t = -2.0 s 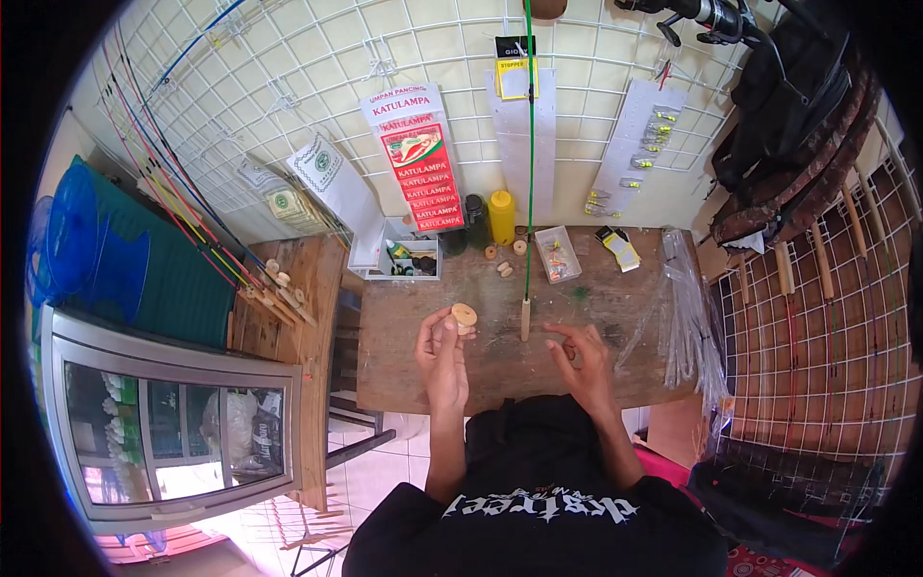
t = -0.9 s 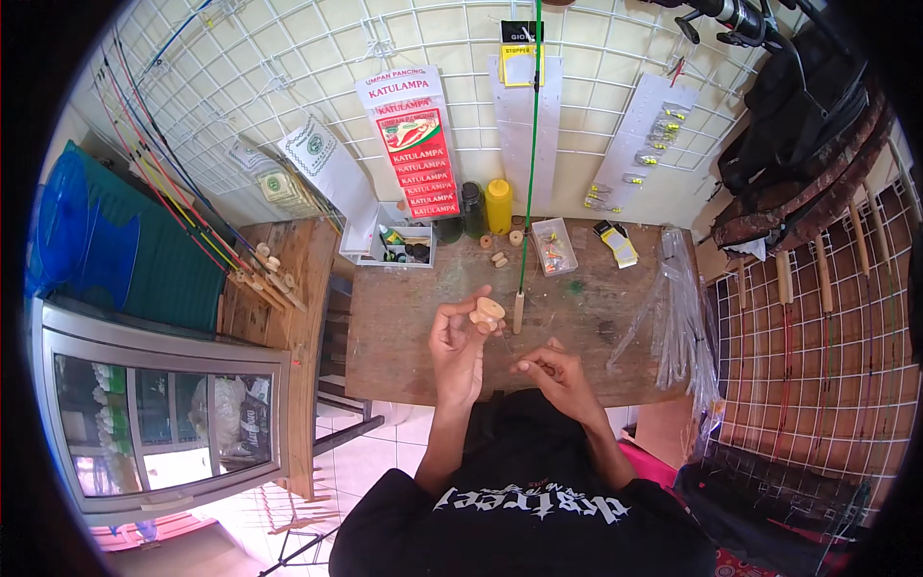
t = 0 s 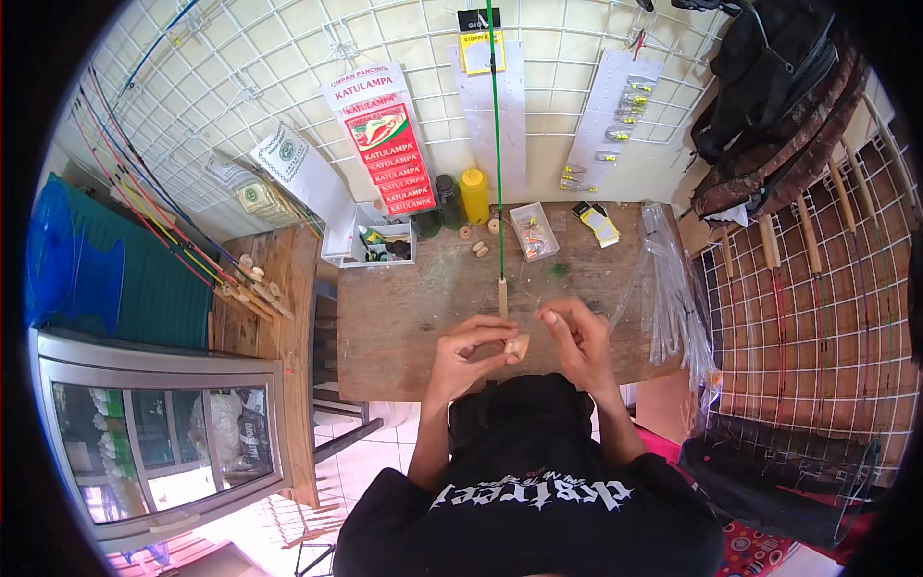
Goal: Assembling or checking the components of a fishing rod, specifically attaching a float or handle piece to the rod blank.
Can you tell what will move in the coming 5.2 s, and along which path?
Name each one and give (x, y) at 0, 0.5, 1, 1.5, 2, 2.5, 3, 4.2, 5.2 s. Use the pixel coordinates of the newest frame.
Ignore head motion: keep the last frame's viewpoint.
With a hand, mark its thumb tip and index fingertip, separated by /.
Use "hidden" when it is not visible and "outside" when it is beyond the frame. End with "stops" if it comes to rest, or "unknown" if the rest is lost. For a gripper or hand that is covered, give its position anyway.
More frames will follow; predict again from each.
small wooden spool: (516, 346) (486, 308) (505, 325) (520, 350) (496, 313) (506, 349) (490, 314) (492, 255) (496, 337)
green fishing rod with wooden handle: (498, 147) (498, 147) (498, 147) (498, 147) (498, 147) (498, 147) (498, 147) (521, 138) (507, 144)
left hand: (511, 356)/(512, 334) (479, 315)/(473, 303) (506, 341)/(493, 317) (521, 367)/(517, 343) (493, 325)/(483, 302) (500, 351)/(503, 335) (478, 318)/(482, 303) (478, 253)/(474, 243) (494, 337)/(490, 324)
right hand: (549, 315)/(540, 316) (513, 348)/(511, 338) (526, 346)/(523, 334) (527, 340)/(525, 330) (519, 345)/(517, 336) (523, 337)/(521, 328) (515, 337)/(511, 326) (504, 259)/(504, 246) (499, 291)/(509, 279)

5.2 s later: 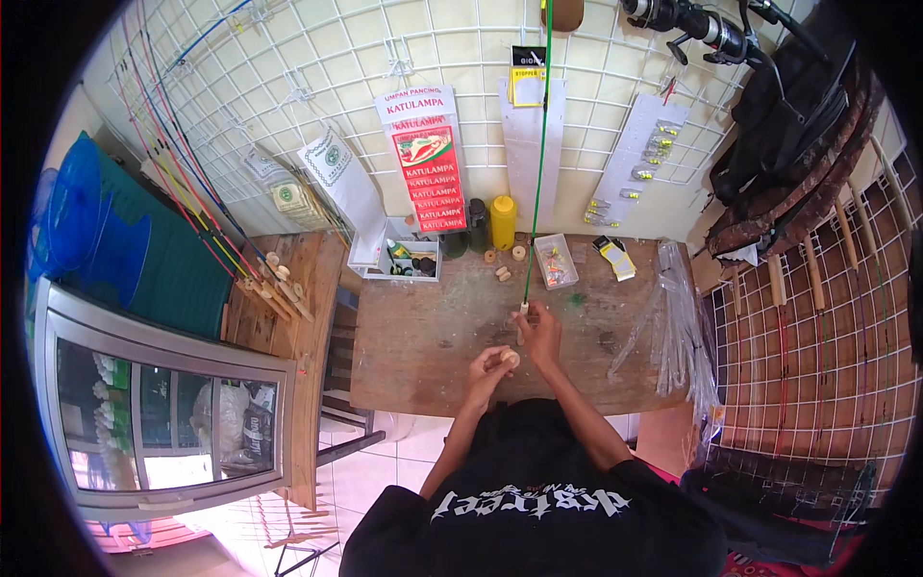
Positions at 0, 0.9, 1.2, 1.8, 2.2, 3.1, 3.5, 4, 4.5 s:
small wooden spool: (511, 359) (512, 364) (517, 367) (517, 379) (522, 382) (470, 372) (469, 359) (461, 352) (473, 347)
left hand: (509, 359)/(506, 347) (520, 365)/(516, 358) (521, 367)/(519, 360) (522, 379)/(516, 374) (519, 384)/(516, 374) (472, 380)/(465, 364) (460, 365)/(464, 350) (464, 366)/(456, 340) (478, 366)/(463, 339)
right hand: (517, 316)/(527, 305) (519, 328)/(523, 304) (529, 368)/(526, 354) (516, 391)/(518, 372) (521, 393)/(519, 375) (508, 389)/(508, 389) (502, 367)/(498, 369) (523, 349)/(517, 351) (518, 360)/(528, 339)

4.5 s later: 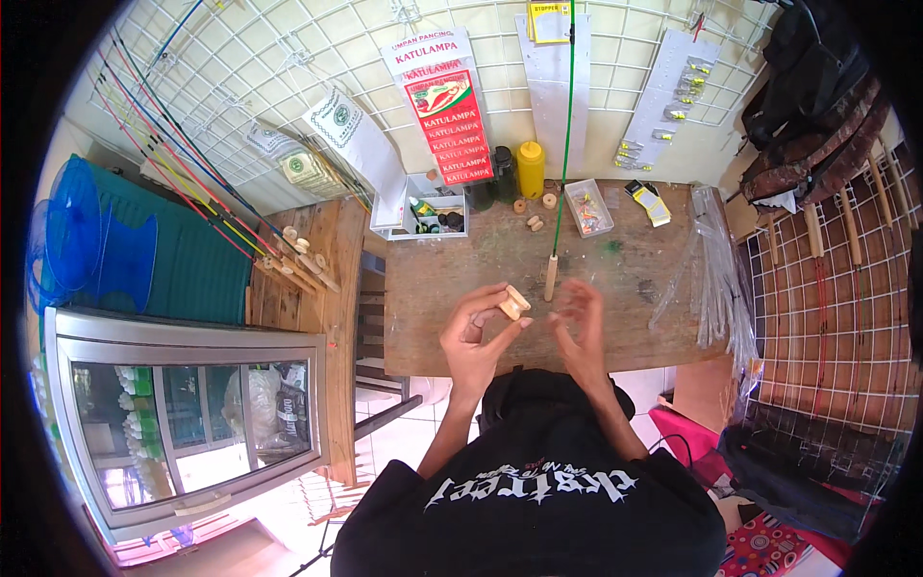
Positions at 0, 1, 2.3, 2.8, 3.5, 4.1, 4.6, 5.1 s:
small wooden spool: (513, 303) (511, 296) (509, 300) (524, 294) (527, 300) (515, 293) (522, 298) (496, 294)
left hand: (520, 324)/(502, 295) (523, 314)/(498, 272) (524, 325)/(499, 275) (526, 316)/(514, 274) (530, 321)/(524, 288) (500, 301)/(497, 274) (530, 311)/(523, 286) (508, 299)/(499, 281)
right hand: (561, 314)/(571, 292) (546, 317)/(544, 301) (537, 322)/(532, 309) (537, 312)/(542, 314) (544, 296)/(541, 282) (539, 303)/(535, 290) (546, 282)/(543, 274) (553, 267)/(552, 258)

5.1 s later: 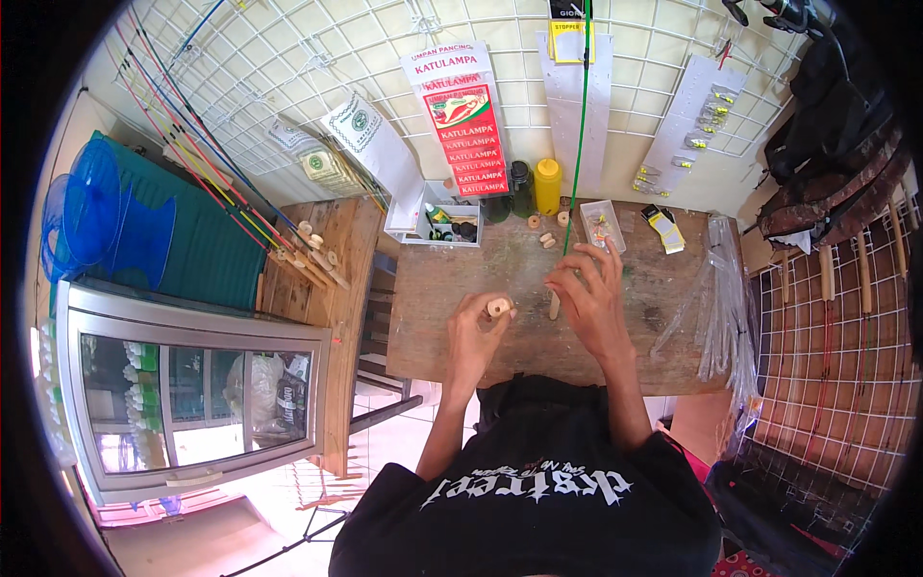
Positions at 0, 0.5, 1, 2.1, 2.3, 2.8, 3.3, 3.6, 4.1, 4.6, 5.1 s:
small wooden spool: (499, 309) (506, 274) (540, 307) (556, 294) (557, 293) (557, 294) (558, 294) (558, 294) (556, 293) (550, 299) (549, 301)
left hand: (510, 314)/(503, 296) (483, 278)/(500, 265) (537, 315)/(535, 293) (554, 297)/(553, 284) (553, 294)/(553, 284) (554, 295)/(553, 285) (553, 296)/(552, 281) (556, 299)/(557, 281) (558, 296)/(555, 272) (553, 301)/(552, 284) (551, 304)/(551, 287)
right hand: (556, 288)/(556, 280) (546, 296)/(548, 287) (551, 289)/(551, 282) (562, 294)/(563, 285) (562, 297)/(564, 287) (562, 296)/(564, 287) (563, 299)/(565, 289) (562, 300)/(565, 289) (563, 302)/(564, 290) (576, 290)/(574, 282) (563, 288)/(567, 283)

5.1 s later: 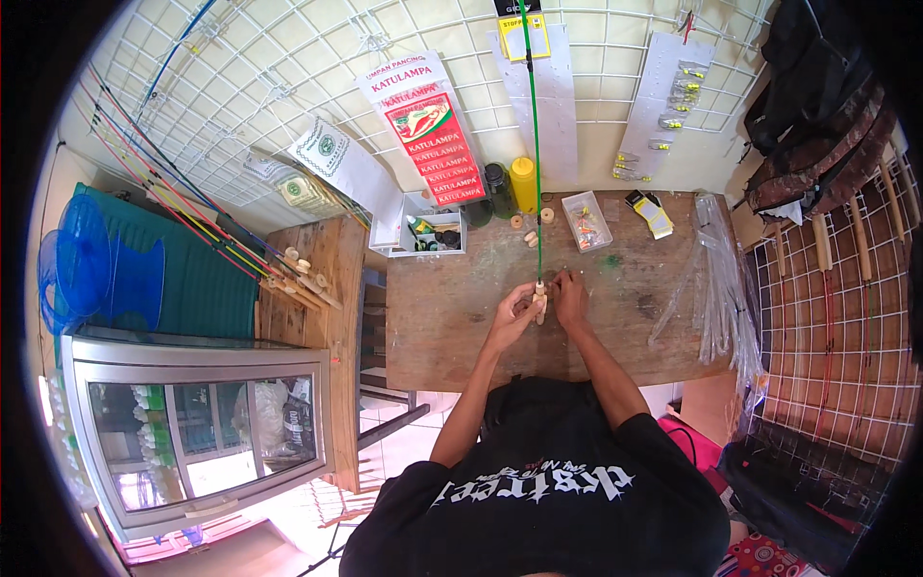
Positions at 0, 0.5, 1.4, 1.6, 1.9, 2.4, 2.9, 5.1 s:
left hand: (541, 303)/(540, 286) (541, 301)/(541, 282) (543, 299)/(543, 282) (543, 300)/(542, 281) (545, 299)/(542, 277) (546, 303)/(540, 272) (548, 303)/(534, 264) (537, 317)/(536, 303)
right hand: (554, 284)/(558, 279) (570, 284)/(572, 277) (541, 314)/(548, 279) (540, 312)/(547, 280) (546, 309)/(545, 281) (554, 288)/(542, 281) (552, 295)/(544, 283) (549, 295)/(547, 285)

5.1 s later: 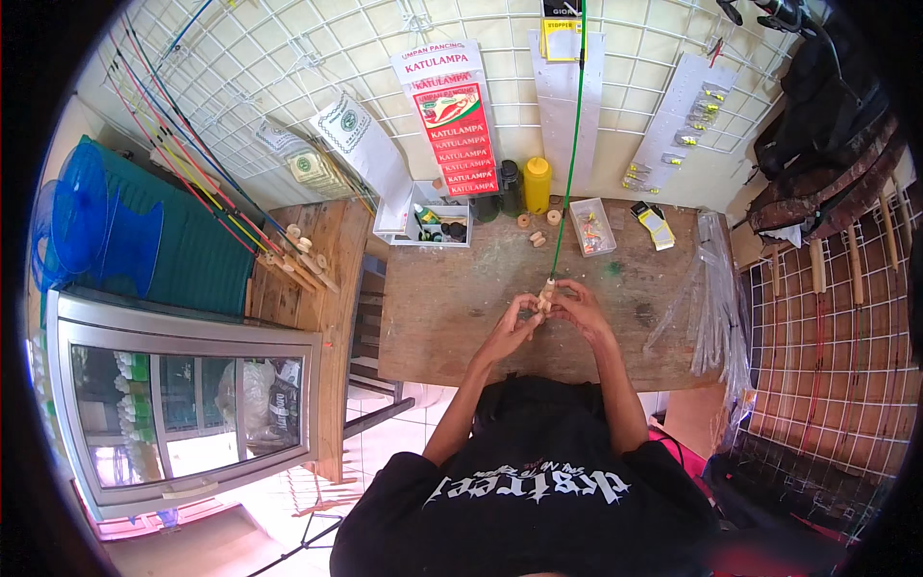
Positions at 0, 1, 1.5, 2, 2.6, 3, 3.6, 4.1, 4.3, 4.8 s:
small wooden spool: (544, 303) (545, 300) (541, 301) (530, 300) (528, 310) (520, 312) hidden hidden hidden hidden
green fishing rod with wooden handle: (574, 146) (579, 146) (571, 146) (552, 146) (569, 146) (557, 144) (488, 138) (523, 122) (532, 122) (484, 117)
left hand: (537, 317)/(537, 303) (536, 343)/(536, 321) (548, 310)/(535, 278) (542, 307)/(535, 288) (540, 318)/(533, 303) (536, 318)/(527, 301) (527, 289)/(521, 269) (519, 289)/(517, 268) (516, 292)/(513, 271) (469, 294)/(462, 283)
right hand: (550, 296)/(549, 286) (551, 293)/(549, 285) (547, 298)/(547, 289) (549, 293)/(544, 286) (543, 305)/(542, 298) (537, 308)/(536, 302) (526, 315)/(526, 304) (526, 308)/(522, 290) (511, 309)/(509, 298) (475, 307)/(472, 294)

